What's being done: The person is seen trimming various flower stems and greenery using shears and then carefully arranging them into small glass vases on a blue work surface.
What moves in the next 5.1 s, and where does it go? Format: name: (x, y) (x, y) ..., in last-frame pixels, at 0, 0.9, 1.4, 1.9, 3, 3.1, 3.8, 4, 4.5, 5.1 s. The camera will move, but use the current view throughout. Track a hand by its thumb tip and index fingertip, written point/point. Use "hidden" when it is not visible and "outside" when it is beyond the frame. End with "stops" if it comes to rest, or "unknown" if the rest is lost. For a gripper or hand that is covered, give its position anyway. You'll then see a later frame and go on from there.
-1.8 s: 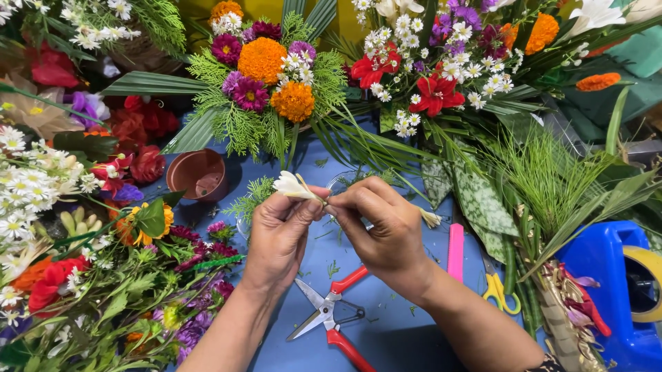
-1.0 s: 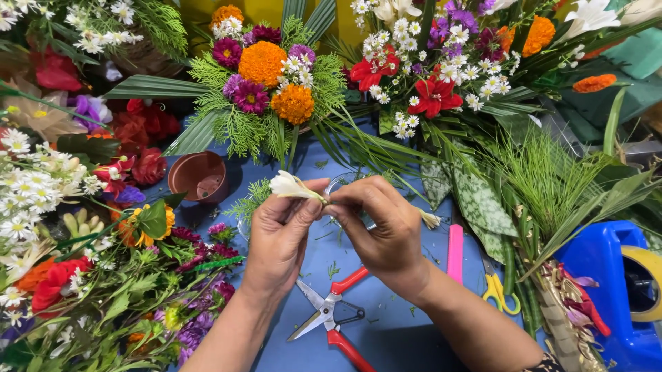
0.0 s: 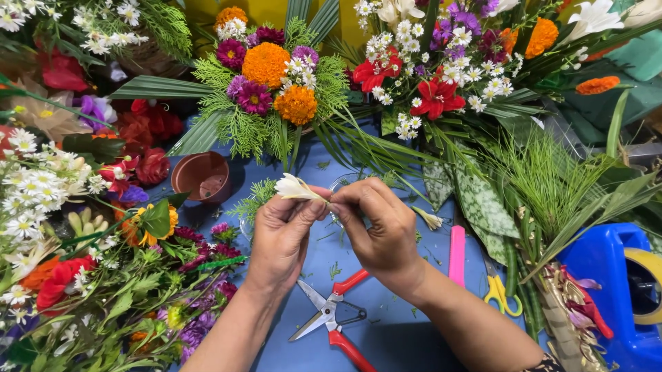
white tuberose flower: (295, 189) (288, 186) (248, 181) (253, 185) (257, 201) (259, 202) (266, 206) stops
left hand: (321, 200)/(325, 192) (313, 192)/(307, 166) (263, 193)/(259, 173) (267, 195)/(262, 182) (265, 203)/(261, 193) (268, 205)/(264, 194) (271, 207)/(269, 196) stops
right hand: (332, 199)/(331, 203) (326, 202)/(323, 191) (316, 207)/(305, 198) (301, 219)/(291, 206) (296, 228)/(284, 209) (296, 229)/(284, 209) stops

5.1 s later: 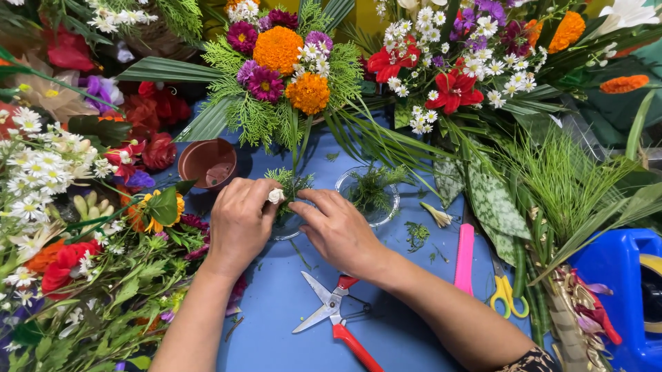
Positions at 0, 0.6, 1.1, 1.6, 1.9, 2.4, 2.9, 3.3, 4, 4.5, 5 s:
left hand: (279, 198)/(277, 188) (280, 203)/(280, 192) (280, 202)/(276, 195) (281, 203)/(278, 193) (280, 205)/(278, 191) (283, 202)/(282, 192) (286, 203)/(283, 195) (276, 211)/(270, 167) (244, 197)/(248, 167) (310, 265)/(307, 253) (293, 268)/(315, 259)
right hand: (301, 225)/(292, 206) (301, 226)/(292, 205) (302, 225)/(292, 205) (302, 225)/(292, 207) (301, 226)/(293, 209) (301, 226)/(293, 207) (301, 226)/(293, 208) (302, 225)/(293, 207) (350, 189)/(345, 168) (354, 245)/(349, 238) (337, 256)/(324, 235)

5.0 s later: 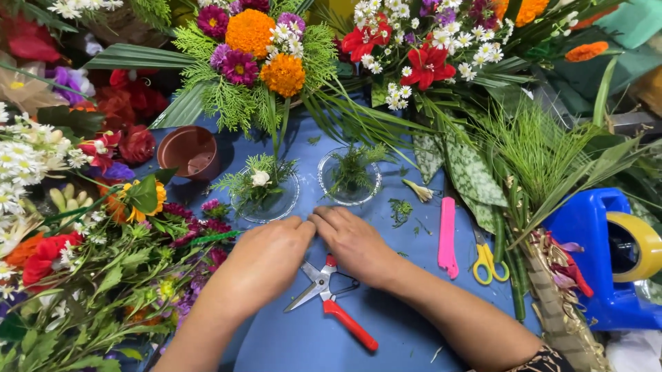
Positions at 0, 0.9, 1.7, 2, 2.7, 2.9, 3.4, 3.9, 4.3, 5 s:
white tuberose flower: (420, 191) (420, 191) (420, 191) (420, 191) (420, 191) (420, 191) (409, 200) (398, 210) (388, 218) (365, 247)
left hand: (281, 249)/(302, 240) (330, 268)/(326, 266) (345, 229)/(349, 218) (335, 224)/(336, 214) (352, 238)/(351, 232) (351, 239)/(346, 239) (344, 234)/(344, 221) (333, 227)/(341, 223) (348, 238)/(355, 237) (351, 239)/(347, 224)
right hand: (325, 236)/(311, 216) (350, 234)/(352, 229) (389, 198)/(388, 171) (385, 198)/(382, 173) (359, 225)/(357, 223) (353, 229)/(350, 227) (396, 183)/(392, 182) (419, 190)/(412, 181) (389, 216)/(379, 203) (362, 232)/(358, 232)

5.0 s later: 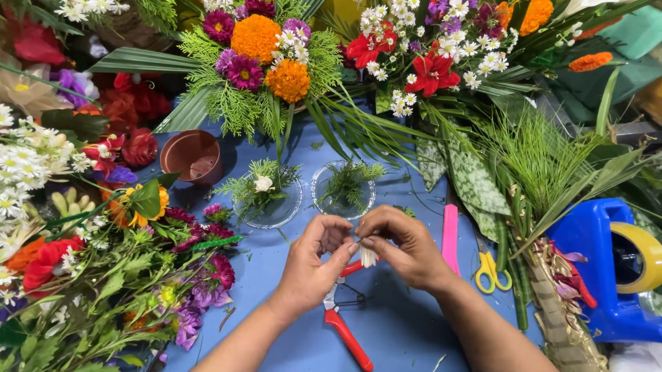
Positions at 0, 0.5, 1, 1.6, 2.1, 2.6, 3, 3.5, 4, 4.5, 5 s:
white tuberose flower: (368, 253) (354, 238) (334, 226) (316, 224) (314, 226) stops
left hand: (354, 245)/(350, 230) (357, 247)/(353, 229) (333, 227)/(343, 218) (327, 222)/(333, 210) (329, 221)/(333, 212) (329, 223)/(332, 214) stops
right hand: (366, 238)/(362, 238) (389, 218)/(391, 218) (363, 222)/(358, 218) (356, 213)/(345, 214) (354, 217)/(342, 218) (354, 218)/(343, 218) (352, 220)/(343, 219) (351, 222)/(341, 220) (352, 216)/(342, 214) stops

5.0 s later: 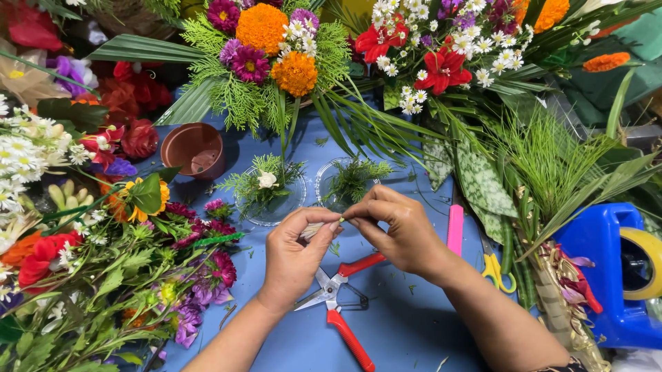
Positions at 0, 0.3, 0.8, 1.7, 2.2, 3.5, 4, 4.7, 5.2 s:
white tuberose flower: (316, 228) (315, 228) (314, 228) (314, 227) (319, 220) (314, 215) (311, 211) (318, 222) (320, 222)
left hand: (334, 223)/(337, 216) (333, 222)/(335, 215) (332, 220)/(333, 215) (333, 221)/(335, 215) (336, 226)/(323, 193) (329, 218)/(331, 207) (324, 214)/(327, 205) (334, 223)/(330, 213) (334, 224)/(331, 213)

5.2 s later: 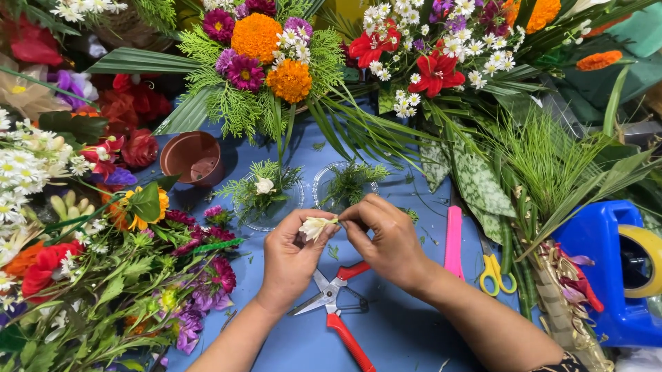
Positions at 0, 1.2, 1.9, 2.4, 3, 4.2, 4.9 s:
white tuberose flower: (317, 226) (304, 218) (306, 221) (304, 219) (306, 222) stops

